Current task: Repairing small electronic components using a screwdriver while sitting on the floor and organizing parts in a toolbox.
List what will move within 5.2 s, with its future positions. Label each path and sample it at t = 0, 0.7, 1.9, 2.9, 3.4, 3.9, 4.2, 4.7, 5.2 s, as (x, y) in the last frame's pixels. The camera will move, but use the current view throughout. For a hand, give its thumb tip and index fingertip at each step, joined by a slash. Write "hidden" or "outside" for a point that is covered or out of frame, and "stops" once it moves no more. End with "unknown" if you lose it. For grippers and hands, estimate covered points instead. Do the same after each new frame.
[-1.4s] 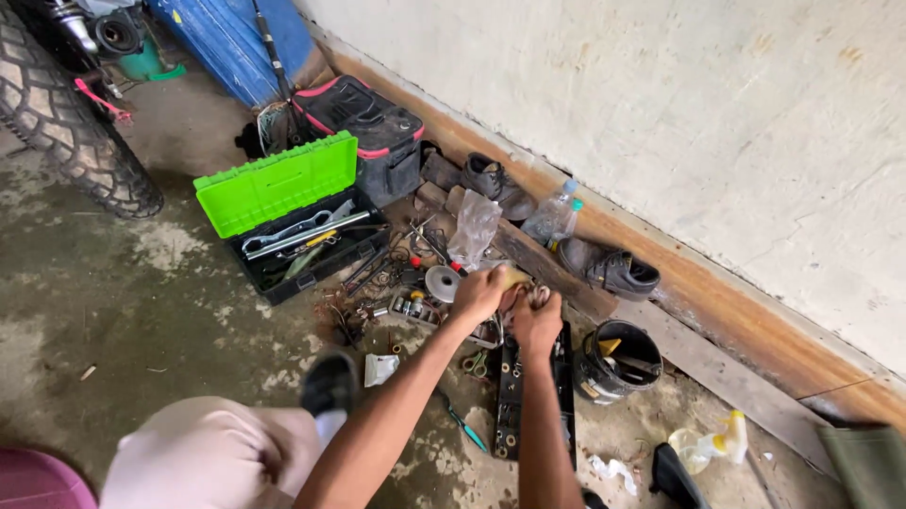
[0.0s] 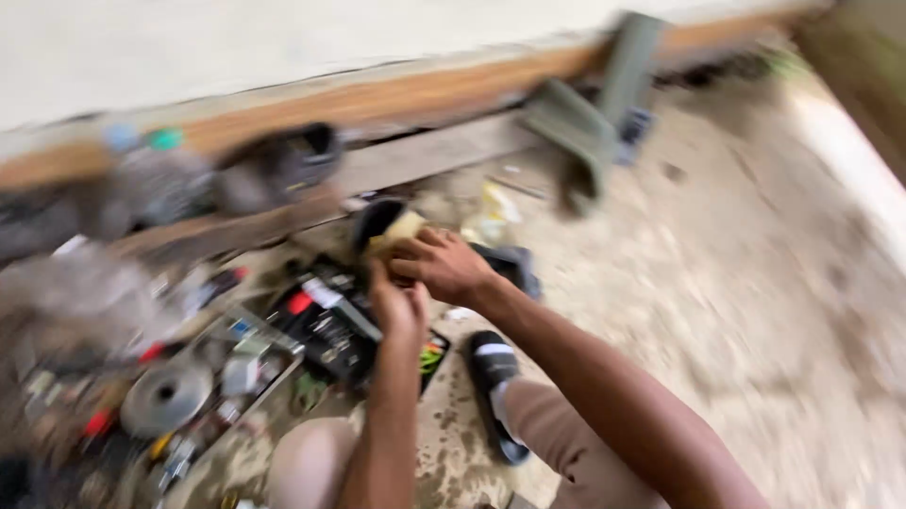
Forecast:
flat yellowish-grey sheet: (401, 230) (543, 245) (380, 268) (420, 301) (381, 267) (400, 256) (406, 241) (498, 241) (524, 251)
red and white rag: hidden hidden (406, 256) (412, 274) (432, 266) (452, 259) (497, 281) (526, 302) (542, 298)
left hand: (370, 246)/(389, 236) (518, 255)/(544, 264) (354, 277)/(382, 271) (425, 304)/(417, 296) (346, 259)/(357, 259) (358, 247)/(374, 246) (377, 248)/(382, 241) (463, 248)/(468, 240) (513, 289)/(512, 233)
right hand: (411, 277)/(392, 268) (504, 283)/(493, 274) (416, 269)/(409, 247) (423, 286)/(408, 274) (422, 299)/(419, 282) (466, 272)/(450, 253) (498, 287)/(478, 240) (513, 268)/(507, 250) (530, 256)/(524, 260)

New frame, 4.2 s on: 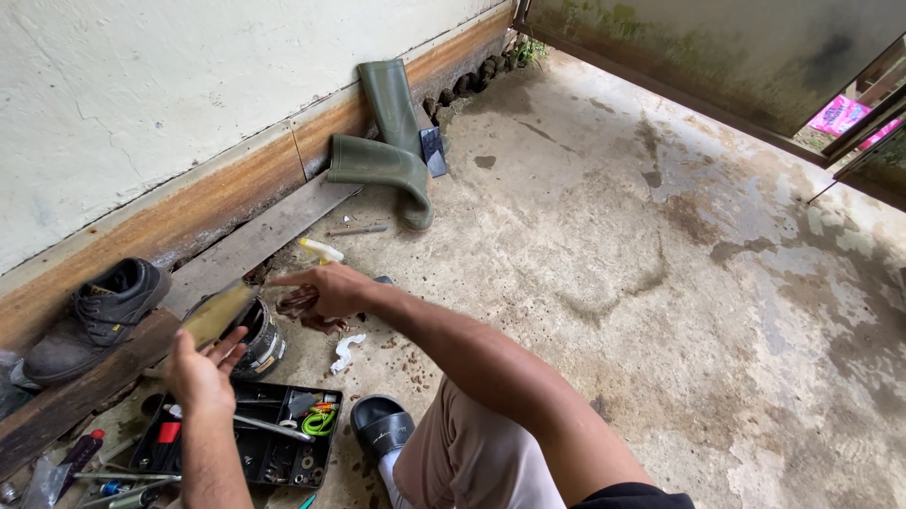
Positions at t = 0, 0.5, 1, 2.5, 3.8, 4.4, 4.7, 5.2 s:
flat yellowish-grey sheet: (215, 315) (275, 273) (300, 270) (88, 399) (16, 445) (56, 408) (73, 393) (69, 385)
red and white rag: (307, 307) (317, 309) (344, 300) (167, 397) (106, 418) (163, 403) (172, 386) (181, 386)
left hand: (181, 334)/(195, 327) (251, 294)/(261, 286) (297, 304)/(280, 261) (109, 402)/(91, 405) (30, 426)/(11, 434) (63, 404)/(27, 403) (78, 391)/(52, 385) (57, 383)/(30, 365)
right hand: (312, 311)/(268, 282) (277, 286)/(286, 276) (312, 272)/(314, 279) (143, 404)/(172, 395) (80, 429)/(108, 413) (97, 396)/(110, 397) (114, 382)/(121, 375) (117, 380)/(120, 380)

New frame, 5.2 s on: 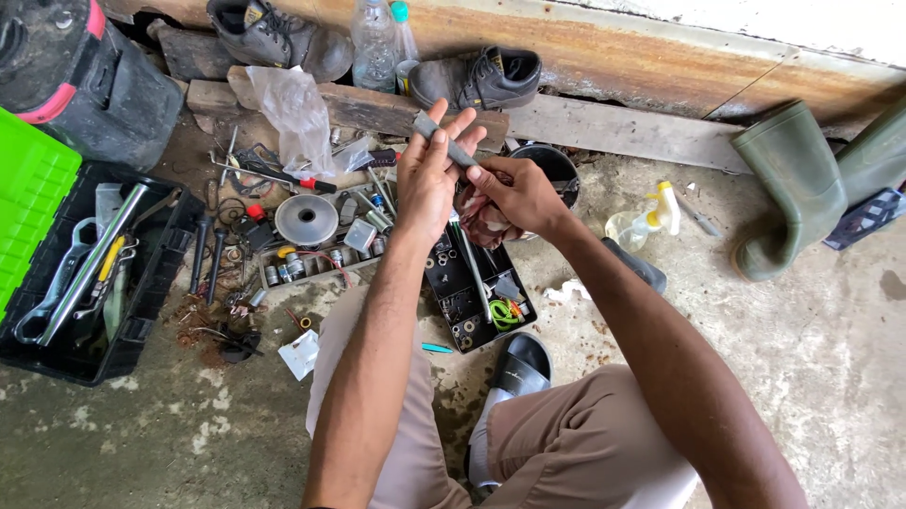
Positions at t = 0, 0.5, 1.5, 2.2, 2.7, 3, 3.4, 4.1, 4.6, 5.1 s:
flat yellowish-grey sheet: (443, 141) (445, 149) (489, 184) (505, 186) (555, 208) (614, 237) (585, 239) (523, 199) (492, 185) hidden
red and white rag: (487, 219) (488, 222) (518, 248) (526, 253) (566, 283) (612, 300) (589, 300) (557, 250) (529, 218) (563, 169)
left hand: (443, 134)/(442, 101) (412, 122)/(453, 115) (463, 127)/(487, 153) (491, 134)/(506, 172) (568, 153)/(566, 197) (655, 192)/(639, 225) (624, 179)/(599, 217) (507, 183)/(495, 188) (477, 183)/(469, 181) (459, 180)/(449, 176)
right hand: (467, 171)/(463, 169) (465, 189)/(476, 179) (488, 211)/(511, 219) (502, 221)/(512, 219) (541, 245)/(546, 241) (587, 262)/(589, 258) (562, 261)/(564, 252) (542, 205)/(556, 223) (515, 185)/(515, 183) (540, 138)/(544, 130)

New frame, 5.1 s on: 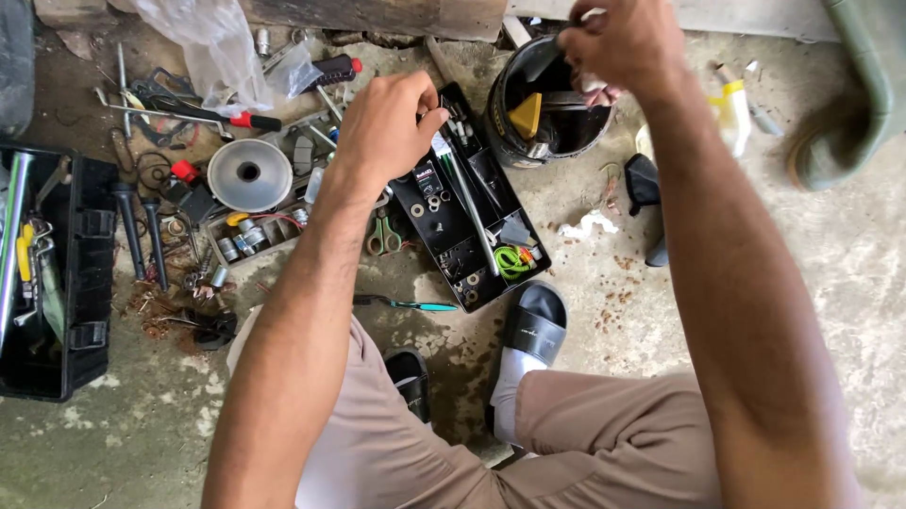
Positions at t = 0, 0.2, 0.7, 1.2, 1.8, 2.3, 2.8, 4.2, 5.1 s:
red and white rag: (595, 82) (568, 103) (558, 109) (558, 91) (550, 108) (555, 60) (439, 121) hidden (294, 102)
metal socket with blue end: (340, 138) (340, 138) (340, 138) (340, 138) (340, 138) (340, 138) (340, 138) hidden (325, 112)
left hand: (447, 116)/(433, 110) (439, 115)/(427, 109) (422, 122)/(413, 114) (400, 131)/(391, 119) (385, 131)/(373, 121) (319, 136)/(310, 132) (281, 145)/(243, 177) (266, 141)/(253, 146) (304, 128)/(299, 95)
right hand: (562, 34)/(567, 19) (524, 74)/(526, 59) (516, 92)/(508, 86) (515, 83)/(511, 79) (513, 110)/(513, 89) (522, 23)/(535, 28) (401, 76)/(416, 84) (354, 113)/(355, 101) (315, 123)/(299, 87)

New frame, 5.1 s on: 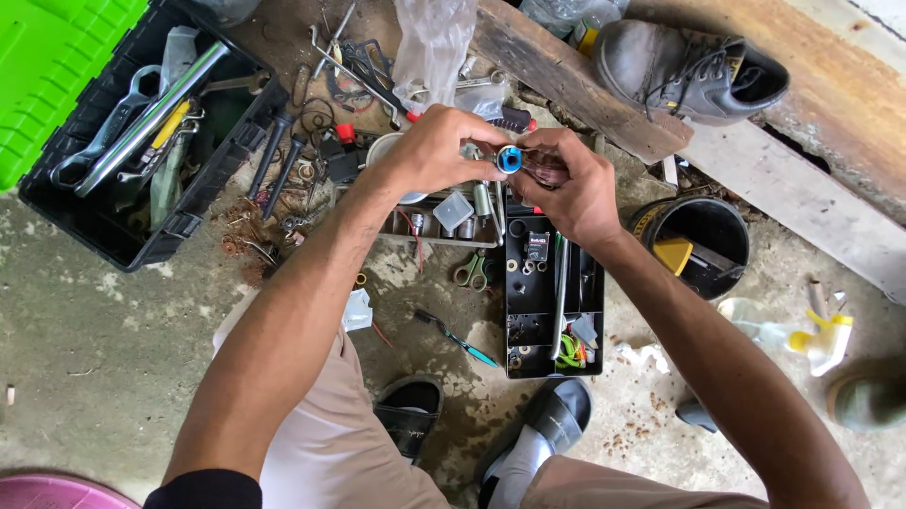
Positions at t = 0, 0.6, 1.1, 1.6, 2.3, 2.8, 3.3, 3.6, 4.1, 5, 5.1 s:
red and white rag: (542, 168) (527, 238) (532, 258) (534, 290) stops
metal socket with blue end: (507, 158) (505, 161) (456, 174) (422, 194) (435, 224) (427, 232) (429, 242) (429, 240) (435, 247) (432, 264) (430, 264)
teal and black toothbrush: (457, 339) (457, 339) (457, 339) (442, 324) (479, 279) (492, 291) (474, 287) (474, 296) (485, 300) (502, 296) (508, 298)
left hand: (509, 176)/(519, 149) (499, 174)/(509, 146) (450, 187)/(458, 161) (399, 192)/(417, 180) (438, 250)/(427, 224) (428, 257)/(418, 230) (434, 268)/(427, 243) (431, 264)/(425, 238) (435, 272)/(435, 247) (430, 287)/(437, 258) (429, 285)/(436, 257)
right hand: (512, 173)/(525, 144) (515, 238)/(525, 224) (502, 264)/(493, 242) (465, 336)/(467, 336) (492, 287)/(483, 271) (497, 291)/(495, 278) (490, 289)/(486, 275) (492, 293)/(483, 279) (504, 294)/(497, 283) (518, 289)/(513, 279) (526, 290)/(522, 279)

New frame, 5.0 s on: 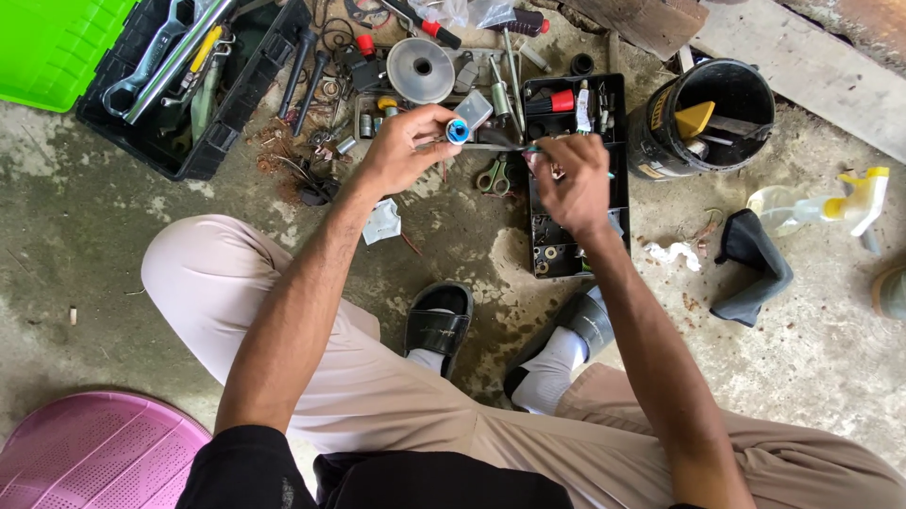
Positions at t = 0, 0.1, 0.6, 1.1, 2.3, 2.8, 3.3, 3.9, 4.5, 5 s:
metal socket with blue end: (457, 130) (455, 130) (461, 137) (463, 132) (470, 152) (467, 148) (460, 145) (448, 140) (447, 136) (454, 141)
teal and black toothbrush: (527, 148) (533, 151) (517, 154) (504, 156) (505, 172) (508, 168) (513, 164) (524, 142) (477, 168) (483, 169)
left hand: (457, 149)/(462, 120) (456, 148)/(460, 118) (455, 150)/(464, 127) (459, 149)/(466, 125) (463, 164)/(466, 142) (464, 163)/(469, 137) (462, 165)/(462, 136) (456, 153)/(444, 131) (460, 149)/(446, 130) (471, 152)/(452, 134)
right hand: (542, 157)/(536, 149) (550, 158)/(545, 148) (534, 162)/(526, 154) (522, 164)/(512, 154) (520, 179)/(511, 174) (522, 175)/(515, 168) (527, 172)/(523, 161) (534, 160)/(524, 158) (481, 185)/(471, 190) (486, 184)/(478, 186)

